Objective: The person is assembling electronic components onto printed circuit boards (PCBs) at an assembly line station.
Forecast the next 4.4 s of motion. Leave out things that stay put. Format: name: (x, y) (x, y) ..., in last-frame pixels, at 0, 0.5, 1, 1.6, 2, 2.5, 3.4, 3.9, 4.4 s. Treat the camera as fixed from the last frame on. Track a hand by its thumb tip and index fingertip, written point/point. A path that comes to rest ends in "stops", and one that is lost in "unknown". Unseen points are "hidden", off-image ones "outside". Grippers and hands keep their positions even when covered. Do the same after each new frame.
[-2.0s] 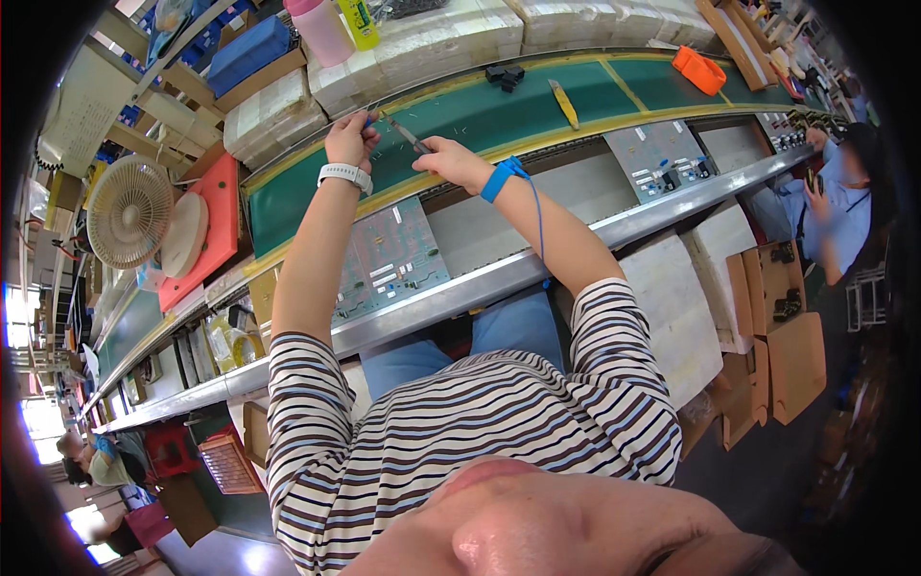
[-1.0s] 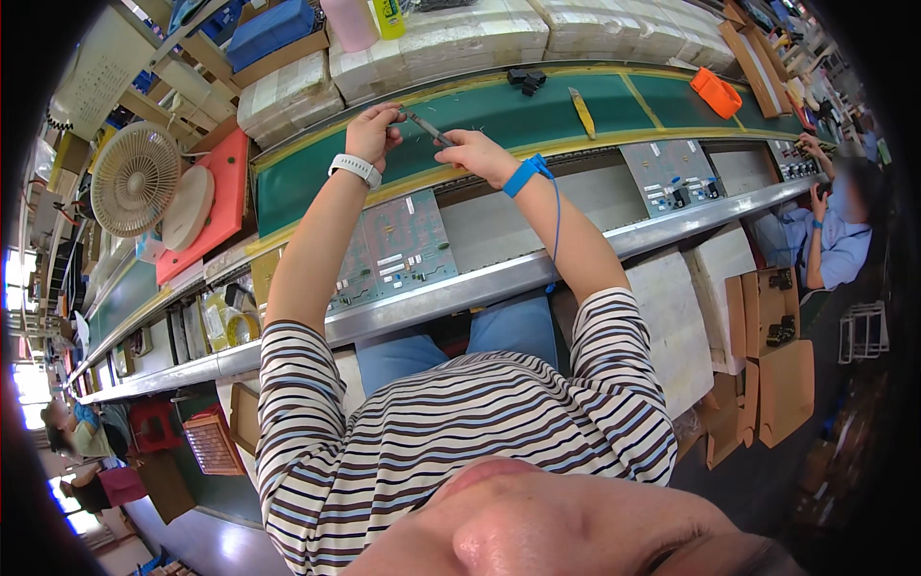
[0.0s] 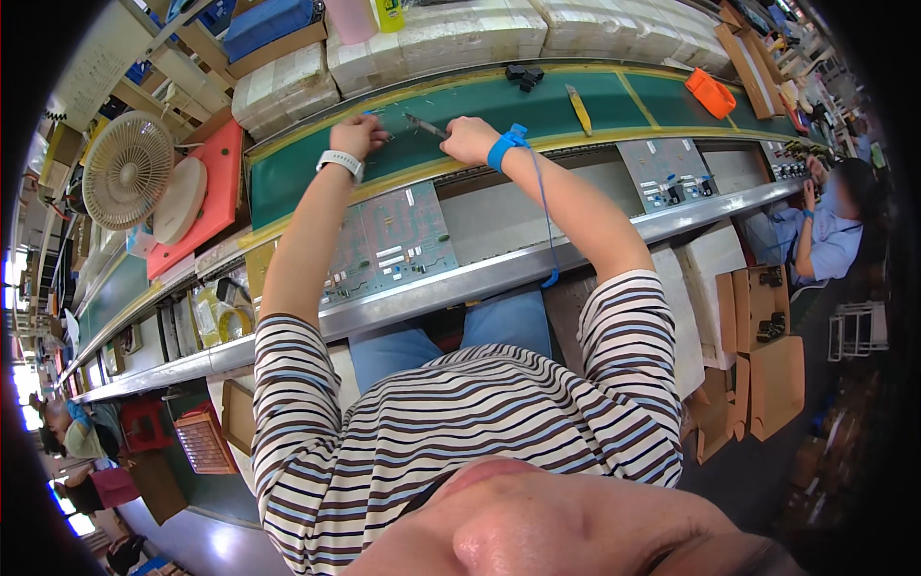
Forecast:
blue disc capacitor: hidden hidden hidden hidden hidden hidden hidden (416, 193) (453, 218)
left hand: (374, 116)/(377, 117) (371, 120)/(363, 112) (368, 122)/(354, 115) (389, 103)/(394, 100) (396, 104)/(401, 103) (395, 110)/(401, 107) (384, 148)/(385, 150) (406, 210)/(418, 204) (394, 281)/(398, 262)
right hand: (442, 151)/(451, 146) (449, 152)/(458, 135) (441, 153)/(449, 132) (434, 147)/(441, 133) (436, 143)/(441, 132) (441, 147)/(444, 139) (394, 171)/(376, 147) (429, 200)/(421, 188) (451, 223)/(450, 215)

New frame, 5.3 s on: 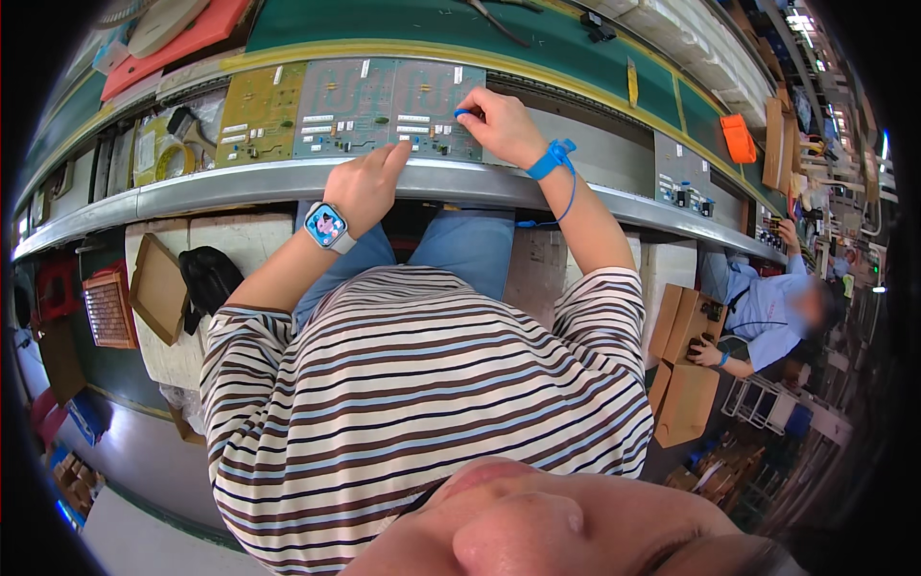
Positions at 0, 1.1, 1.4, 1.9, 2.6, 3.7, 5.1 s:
blue disc capacitor: (462, 112) (469, 121) hidden hidden hidden hidden (478, 126)
blue disc capacitor: hidden hidden (409, 155) (364, 163) (377, 98) (376, 105) hidden
blue disc capacitor: hidden hidden hidden (362, 180) hidden hidden (304, 153)
left hand: (388, 168)/(404, 143) (409, 166)/(419, 128) (425, 164)/(414, 94) (387, 189)/(375, 122) (314, 165)/(301, 108) (316, 175)/(331, 116) (290, 121)/(317, 100)
right hand: (461, 118)/(464, 111) (473, 122)/(473, 112) (439, 146)/(421, 120) (397, 170)/(386, 163) (379, 104)/(372, 93) (378, 113)/(380, 103) (331, 150)/(316, 129)

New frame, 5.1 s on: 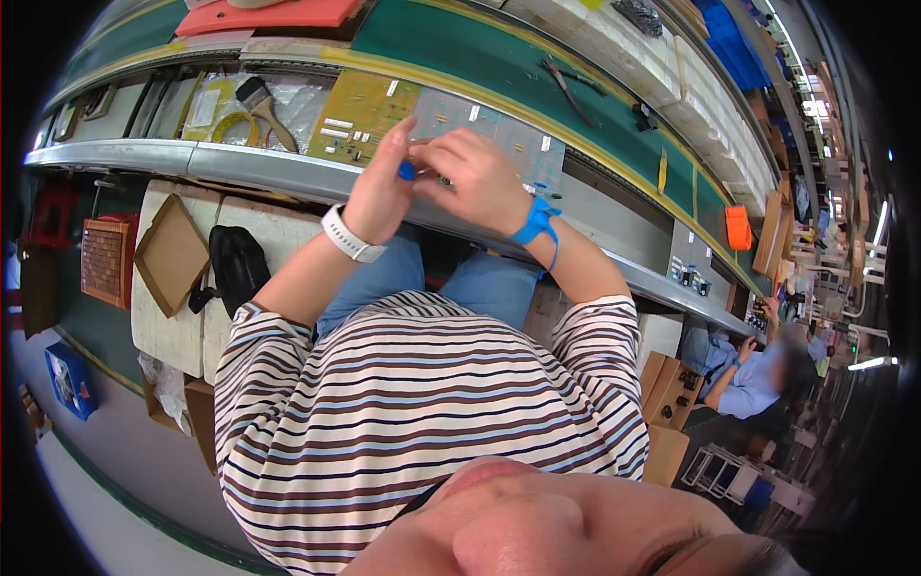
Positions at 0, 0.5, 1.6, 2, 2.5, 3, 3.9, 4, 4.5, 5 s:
blue disc capacitor: (407, 170) (406, 115) (389, 120) (388, 118) (386, 126) (382, 128) (375, 131) stops
black box relay: hidden hidden hidden hidden hidden hidden (629, 104) (628, 105) (625, 113) (537, 109)
left hand: (398, 135)/(418, 124) (334, 118)/(324, 89) (324, 132)/(323, 111) (323, 134)/(324, 113) (324, 135)/(322, 111) (313, 132)/(313, 105) (375, 118)/(387, 104) (375, 125)/(381, 118) (377, 129)/(381, 123) (490, 137)/(508, 94)
right hand: (427, 175)/(422, 151) (403, 122)/(398, 112) (386, 125)/(387, 123) (382, 124)/(386, 119) (382, 129)/(383, 124) (376, 134)/(375, 131) (620, 100)/(636, 98) (619, 101)/(634, 99) (617, 112)/(631, 109) (530, 122)/(530, 112)

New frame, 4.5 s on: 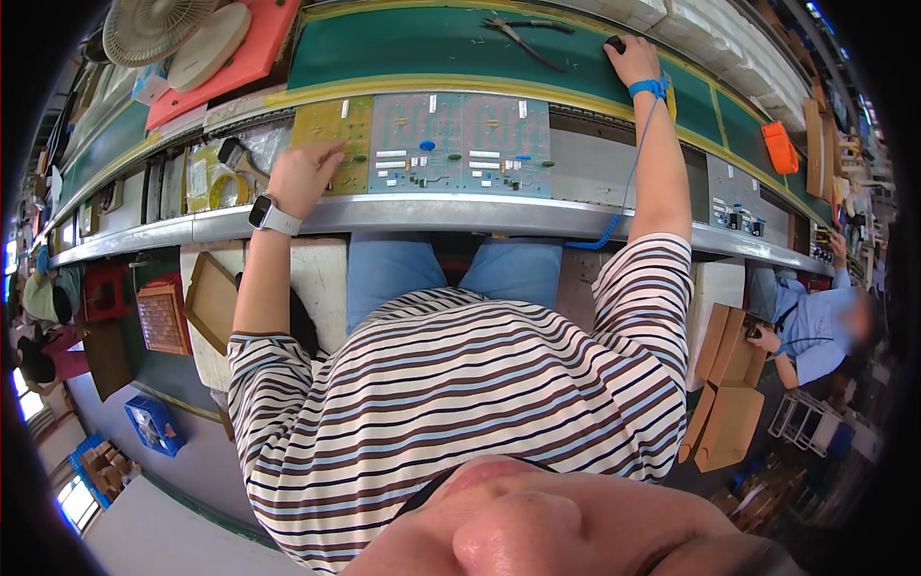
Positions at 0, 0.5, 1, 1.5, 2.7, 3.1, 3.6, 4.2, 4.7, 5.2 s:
black box relay: (616, 45) (478, 78) (372, 139) (342, 179) (351, 178) stops
black box relay: hidden (632, 64) (629, 70) (627, 74) (538, 180) stops
black box relay: hidden (647, 100) (647, 100) (647, 100) (647, 100) (647, 100) (640, 76) (638, 89) (524, 127) (466, 165)
left hand: (336, 153)/(340, 145) (423, 129)/(418, 80) (370, 155)/(360, 119) (335, 189)/(340, 162) (342, 192)/(348, 162) (292, 182)/(286, 154) (509, 144)/(525, 135) (523, 152)/(536, 148) (418, 107)/(425, 84) (289, 177)/(282, 151)
right hand: (606, 45)/(621, 38) (469, 95)/(472, 82) (565, 50)/(572, 33) (623, 75)/(630, 60) (538, 190)/(541, 164) (539, 194)/(542, 173) (633, 74)/(636, 58) (620, 83)/(625, 74) (517, 143)/(514, 104) (465, 179)/(453, 153)

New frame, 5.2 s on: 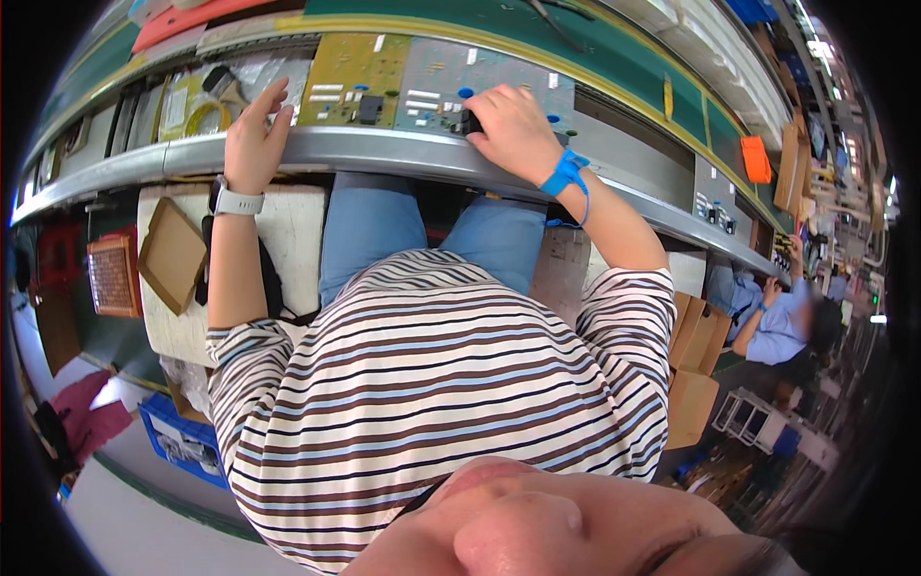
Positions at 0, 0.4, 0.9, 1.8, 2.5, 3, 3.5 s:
dark metal cutting pliers: (551, 17) (551, 17) (551, 17) (551, 17) (551, 17) outside hidden
black box relay: (472, 122) (472, 122) (706, 202) stops
yellow circuit board: (354, 82) (354, 82) (354, 82) (612, 137) (668, 163) stops
grey-green circuit board: (445, 89) (445, 89) (445, 89) (661, 163) (699, 180) stops
grey-green circuit board: (538, 101) (538, 101) (538, 101) (701, 185) (722, 192) stops
left hand: (286, 107)/(283, 79) (308, 99)/(305, 71) (383, 93)/(384, 71) (439, 153)/(446, 118) (324, 118)/(315, 90) (323, 124)/(314, 99) (333, 120)/(334, 98)
right hand: (475, 135)/(468, 107) (471, 135)/(466, 106) (390, 188)/(395, 161) (535, 173)/(547, 155) (585, 85)/(592, 71) (573, 2)/(578, 4) unknown

